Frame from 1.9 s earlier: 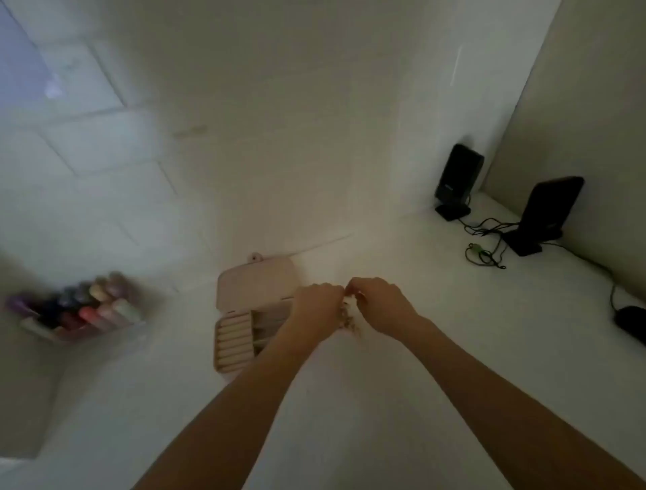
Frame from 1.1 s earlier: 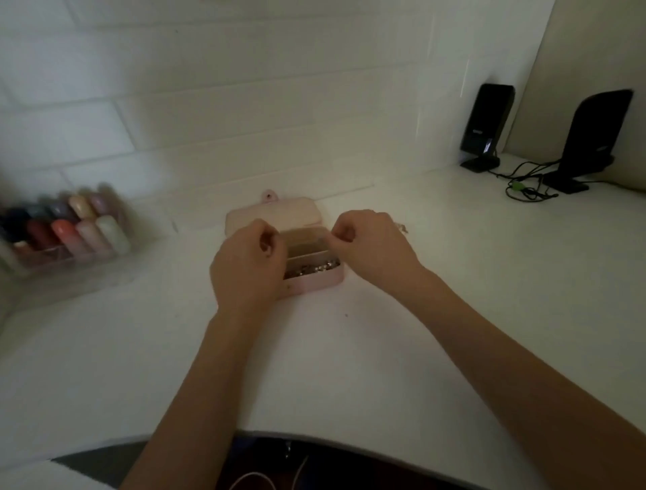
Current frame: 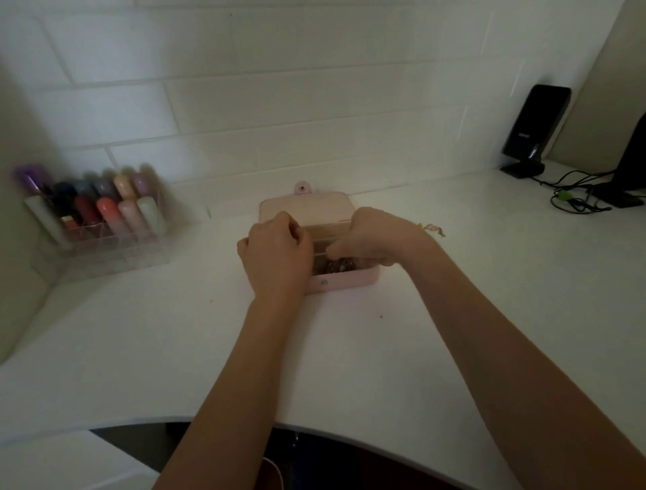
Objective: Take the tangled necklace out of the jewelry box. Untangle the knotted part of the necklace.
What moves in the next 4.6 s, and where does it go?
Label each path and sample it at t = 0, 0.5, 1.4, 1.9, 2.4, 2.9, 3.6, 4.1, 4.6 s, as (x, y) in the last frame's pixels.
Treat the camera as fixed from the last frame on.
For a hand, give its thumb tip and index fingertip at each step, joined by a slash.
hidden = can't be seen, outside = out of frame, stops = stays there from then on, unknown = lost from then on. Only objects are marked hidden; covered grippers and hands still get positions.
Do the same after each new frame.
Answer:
tangled bunch of necklace chains: (338, 266) (369, 203) (491, 275) (491, 281) (486, 289) (484, 286) (478, 298) (476, 293) (481, 292)
left hand: (291, 225)/(293, 230) (348, 216)/(371, 221) (462, 259)/(473, 259) (452, 250)/(449, 261) (486, 264)/(486, 257) (441, 236)/(446, 240) (461, 218)/(462, 234) (420, 187)/(426, 200) (460, 252)/(437, 255)
right hand: (331, 255)/(352, 249) (370, 176)/(398, 191) (493, 253)/(496, 272) (494, 233)/(500, 256) (487, 251)/(469, 252) (498, 246)/(481, 246) (465, 248)/(462, 258) (513, 223)/(499, 224) (560, 200)/(548, 201)

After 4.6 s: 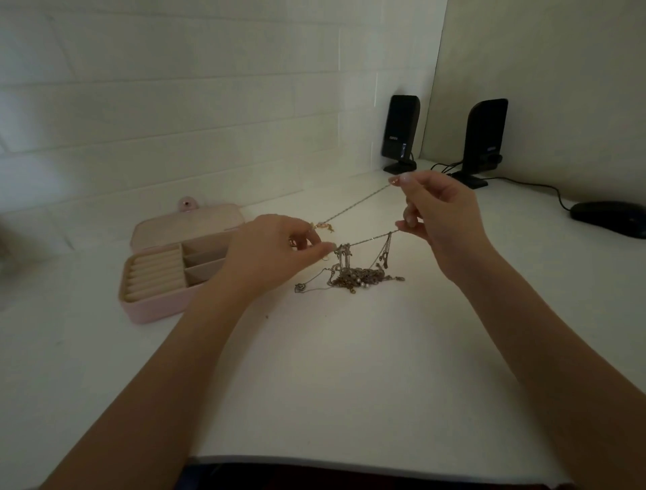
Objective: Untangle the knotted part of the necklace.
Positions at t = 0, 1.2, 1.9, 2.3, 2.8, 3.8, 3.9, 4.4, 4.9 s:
tangled bunch of necklace chains: (355, 271) (348, 275) (353, 274) (352, 273) (342, 276) (346, 265) (346, 267) stops
left hand: (333, 238)/(317, 245) (323, 211)/(330, 223) (358, 239)/(358, 242) (338, 245)/(337, 249) (332, 229)/(328, 239) (326, 222)/(328, 232) (327, 223)/(333, 233) (338, 243)/(350, 230) (334, 233)/(332, 241)
right hand: (401, 177)/(391, 179) (340, 233)/(345, 237) (377, 179)/(369, 187) (375, 182)/(367, 189) (352, 226)/(357, 225) (371, 204)/(370, 207) (375, 203)/(376, 207) (360, 200)/(343, 197) (364, 230)/(355, 212)

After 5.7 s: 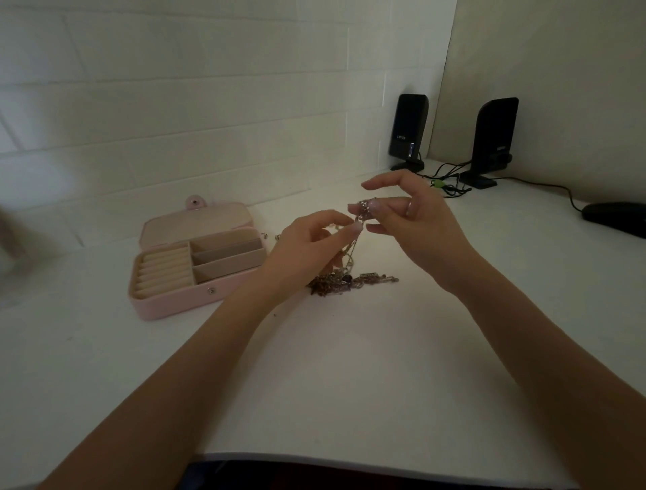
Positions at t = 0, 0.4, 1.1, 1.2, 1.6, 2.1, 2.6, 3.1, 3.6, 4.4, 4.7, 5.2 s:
tangled bunch of necklace chains: (343, 273) (341, 274) (340, 273) (340, 274) (341, 275) (343, 275) (339, 270) (332, 273) (329, 274) (335, 272) (329, 280) (333, 275)
left hand: (361, 222)/(361, 229) (338, 217)/(344, 226) (347, 227)/(349, 233) (348, 229)/(347, 233) (350, 244)/(346, 239) (336, 254)/(349, 249) (311, 249)/(328, 240) (327, 241)/(321, 236) (327, 223)/(328, 236) (338, 224)/(335, 242) (349, 225)/(346, 241) (346, 247)/(350, 251)
right hand: (371, 201)/(364, 189) (372, 203)/(366, 191) (363, 201)/(370, 184) (366, 198)/(373, 183) (375, 188)/(385, 172) (411, 172)/(418, 157) (454, 174)/(463, 158) (475, 182)/(486, 169) (491, 185)/(503, 174) (470, 245)/(450, 237) (355, 232)/(347, 233) (367, 218)/(364, 232)

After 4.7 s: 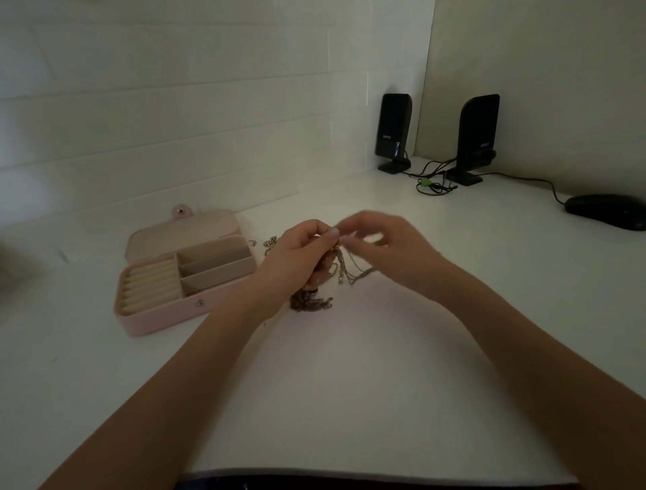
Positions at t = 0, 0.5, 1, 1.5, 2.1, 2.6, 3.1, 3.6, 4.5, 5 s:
tangled bunch of necklace chains: (319, 287) (322, 282) (335, 277) (336, 279) (325, 286) (326, 296) (327, 301) stops
left hand: (336, 230)/(334, 247) (334, 252)/(339, 257) (345, 241)/(347, 246) (342, 249)/(355, 256) (340, 244)/(331, 252) (339, 253)/(359, 247) (345, 265)/(376, 264) (350, 284)/(383, 291) (347, 275)/(361, 257) (345, 268)/(367, 261)
right hand: (343, 238)/(334, 239) (354, 223)/(351, 237) (379, 201)/(367, 214) (373, 210)/(370, 226) (357, 237)/(360, 243) (365, 239)/(365, 241) (387, 206)/(385, 213) (377, 207)/(378, 214) (353, 250)/(353, 245) (367, 223)/(371, 230)

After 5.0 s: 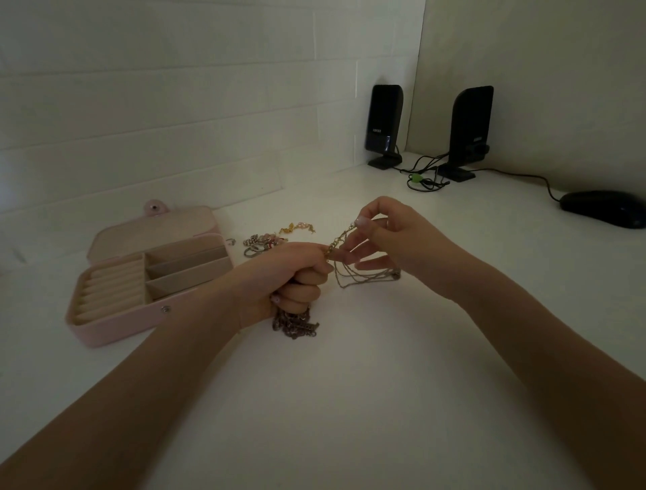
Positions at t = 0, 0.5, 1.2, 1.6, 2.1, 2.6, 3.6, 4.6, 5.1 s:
tangled bunch of necklace chains: (307, 309) (306, 307) (304, 297) stops
left hand: (327, 268)/(351, 261) (331, 244)/(342, 258) (329, 241)/(331, 249) (323, 227)/(324, 238) (334, 235)/(337, 240) (323, 243)/(340, 249) (312, 236)/(336, 224) (318, 239)/(333, 230) (322, 227)/(331, 243)
right hand: (352, 220)/(356, 228) (355, 218)/(354, 226) (347, 229)/(348, 215) (336, 246)/(337, 257) (352, 232)/(349, 247) (364, 242)/(359, 246) (336, 254)/(329, 261) (357, 229)/(341, 219) (363, 211)/(355, 223)

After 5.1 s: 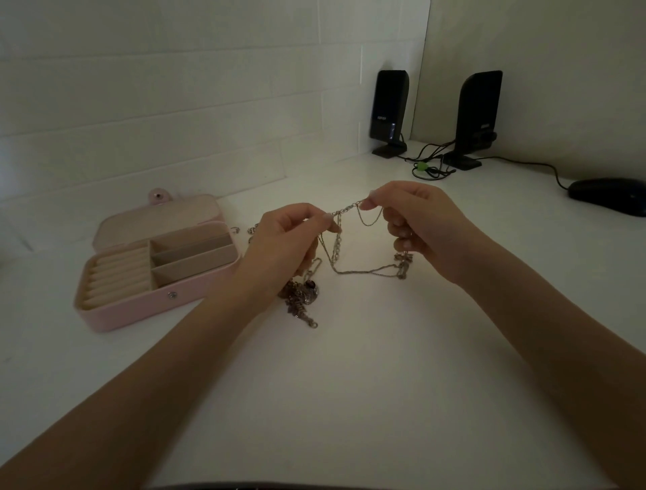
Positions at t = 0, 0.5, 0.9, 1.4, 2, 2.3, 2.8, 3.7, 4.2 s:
left hand: (327, 214)/(337, 230) (312, 205)/(332, 216) (322, 209)/(330, 225) (341, 214)/(340, 228) (332, 223)/(332, 231) (341, 229)/(344, 238) (335, 216)/(343, 233) (336, 233)/(339, 240) (350, 232)/(344, 239)
right hand: (369, 198)/(361, 210) (347, 212)/(346, 228) (350, 201)/(344, 212) (353, 206)/(345, 220) (413, 171)/(403, 173) (359, 217)/(364, 227) (345, 238)/(338, 253) (358, 214)/(351, 226) (362, 212)/(354, 226)

